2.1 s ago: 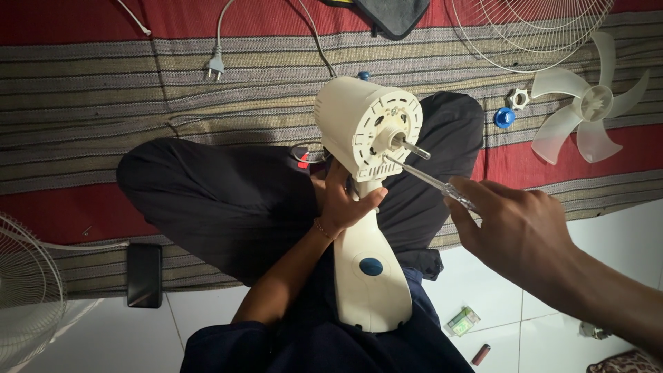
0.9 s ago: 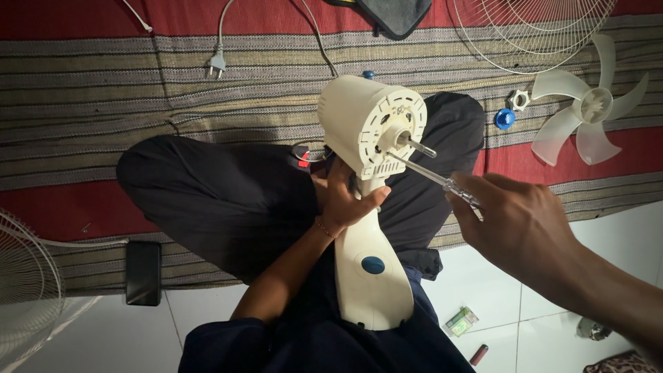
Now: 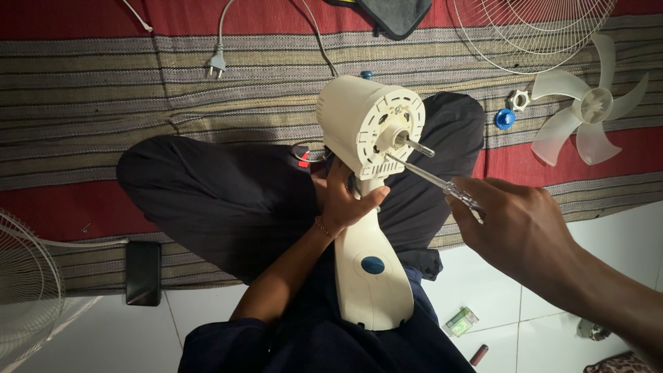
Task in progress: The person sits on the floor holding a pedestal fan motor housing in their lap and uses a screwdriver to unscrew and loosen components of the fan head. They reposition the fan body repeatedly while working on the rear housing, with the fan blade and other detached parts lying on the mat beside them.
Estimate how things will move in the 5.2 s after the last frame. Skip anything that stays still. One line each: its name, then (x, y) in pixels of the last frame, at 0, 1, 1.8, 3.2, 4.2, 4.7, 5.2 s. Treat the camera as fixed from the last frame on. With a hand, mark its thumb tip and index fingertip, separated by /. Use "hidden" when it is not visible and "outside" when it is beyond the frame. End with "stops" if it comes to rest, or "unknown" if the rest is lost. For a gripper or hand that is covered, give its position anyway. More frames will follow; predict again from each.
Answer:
cream fan body with motor housing: (375, 166) (381, 169) (381, 171) (366, 180) (376, 178) (372, 178) (369, 176)
clear-handled screwdriver: (446, 186) (448, 190) (452, 189) (423, 173) (422, 169) (415, 173) (411, 168)
left hand: (385, 191)/(375, 157) (390, 195)/(381, 160) (389, 196)/(381, 164) (360, 191)/(357, 161) (368, 188)/(365, 164) (363, 189)/(360, 158) (358, 189)/(356, 155)
right hand: (451, 202)/(455, 185) (451, 203)/(459, 189) (456, 205)/(471, 195) (393, 194)/(431, 104) (397, 188)/(411, 100) (391, 191)/(408, 97) (388, 191)/(405, 95)

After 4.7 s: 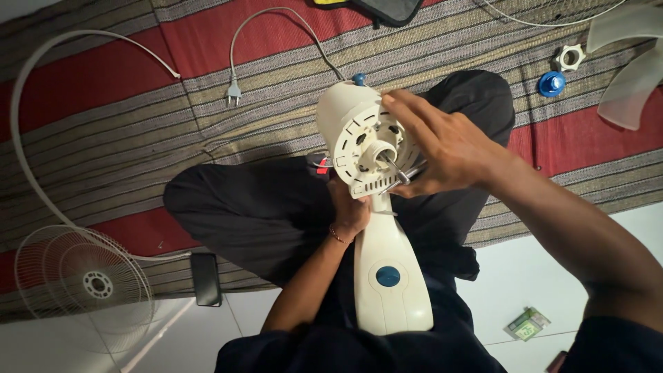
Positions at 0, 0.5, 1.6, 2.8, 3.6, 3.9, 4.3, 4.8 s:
cream fan body with motor housing: (374, 181) (372, 180) (377, 178) (367, 169) (358, 172) (339, 174) (349, 167) (414, 213)
clear-handled screwdriver: (414, 172) (411, 167) hidden (411, 169) hidden hidden hidden (446, 200)
left hand: (365, 195)/(368, 160) (361, 194)/(365, 158) (367, 192)/(359, 159) (359, 181)/(339, 151) (347, 181)/(339, 154) (332, 183)/(329, 161) (340, 176)/(328, 152) (327, 216)/(303, 159)
right hand: (396, 193)/(390, 94) (393, 193)/(389, 92) (393, 194)/(402, 94) (380, 178)/(400, 96) (386, 177)/(384, 149) (350, 218)/(358, 164) (358, 200)/(354, 169) (442, 224)/(415, 195)

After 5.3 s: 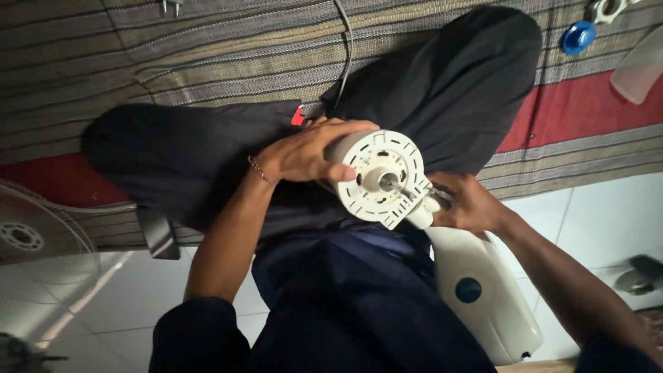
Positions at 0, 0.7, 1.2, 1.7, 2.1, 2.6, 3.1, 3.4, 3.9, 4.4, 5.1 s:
clear-handled screwdriver: (442, 194) (473, 222) (448, 231) (451, 227) (448, 236) (443, 235) (452, 234) (450, 233) (482, 238) (468, 244) (412, 228)
left hand: (352, 181)/(373, 131) (351, 191)/(369, 134) (351, 192)/(370, 134) (349, 196)/(369, 134) (349, 196)/(369, 135) (350, 198)/(374, 137) (353, 196)/(373, 136) (353, 195)/(373, 135) (352, 197)/(373, 135) (350, 201)/(369, 134) (355, 233)/(393, 140)
right hand: (429, 221)/(417, 185) (478, 244)/(474, 197) (478, 264)/(465, 229) (479, 259)/(469, 230) (475, 279)/(483, 244) (463, 279)/(465, 242) (468, 255)/(478, 246) (462, 252)/(458, 220) (466, 241)/(466, 225) (451, 249)/(469, 229) (407, 236)/(411, 183)

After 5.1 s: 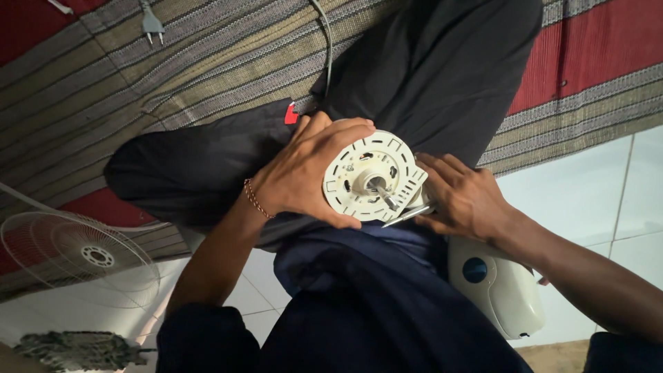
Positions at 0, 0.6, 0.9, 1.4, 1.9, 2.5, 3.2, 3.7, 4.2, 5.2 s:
clear-handled screwdriver: (423, 210) (426, 214) (430, 237) (413, 211) (411, 215) (409, 214) (413, 217) (476, 203) (435, 179) (439, 181)
left hand: (352, 226)/(368, 127) (356, 222)/(364, 127) (356, 224)/(363, 129) (363, 230)/(374, 126) (368, 215)/(377, 125) (369, 214)/(378, 126) (368, 149)/(364, 107) (357, 142)/(370, 121) stops
right hand: (419, 219)/(417, 163) (424, 225)/(428, 169) (417, 234)/(432, 185) (415, 220)/(412, 171) (418, 225)/(415, 183) (417, 223)/(415, 180) (421, 223)/(412, 167) (487, 228)/(473, 193) (462, 211)/(446, 164) (460, 212)/(453, 168)

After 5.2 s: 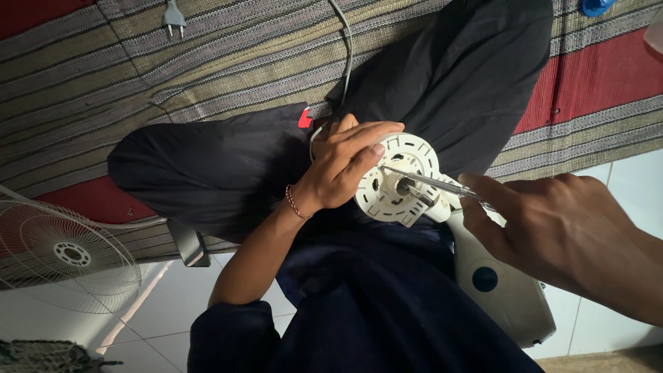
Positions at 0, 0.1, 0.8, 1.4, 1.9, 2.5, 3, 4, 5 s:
cream fan body with motor housing: (418, 200) (418, 200) (418, 200) (418, 200) (416, 203) (415, 203) (410, 205) (407, 206) (403, 209)
clear-handled screwdriver: (456, 190) (455, 188) (458, 190) (458, 193) (441, 193) (448, 180) (471, 191) (472, 190) (500, 200)
left hand: (380, 147)/(397, 127) (380, 148)/(396, 128) (381, 148)/(398, 127) (379, 144)/(399, 126) (379, 149)/(398, 129) (383, 148)/(401, 128) (393, 152)/(406, 134) (400, 155)/(410, 140) (399, 160)/(409, 142)
right hand: (477, 220)/(469, 178) (479, 219)/(470, 178) (481, 220)/(472, 177) (480, 225)/(479, 194) (475, 219)/(483, 195) (447, 203)/(498, 205) (511, 229)/(511, 218) (488, 219)/(477, 199) (518, 238)/(529, 219)

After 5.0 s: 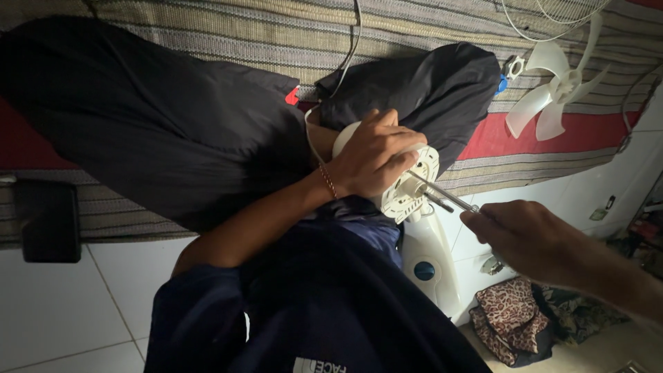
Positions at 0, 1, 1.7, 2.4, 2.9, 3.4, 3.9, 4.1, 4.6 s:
right hand: (477, 233)/(478, 221) (470, 217)/(487, 220) (483, 225)/(483, 199) (477, 233)/(491, 213) (476, 223)/(497, 216) (480, 228)/(487, 212) (480, 229)/(486, 210) (482, 228)/(486, 209) (482, 217)/(486, 210)

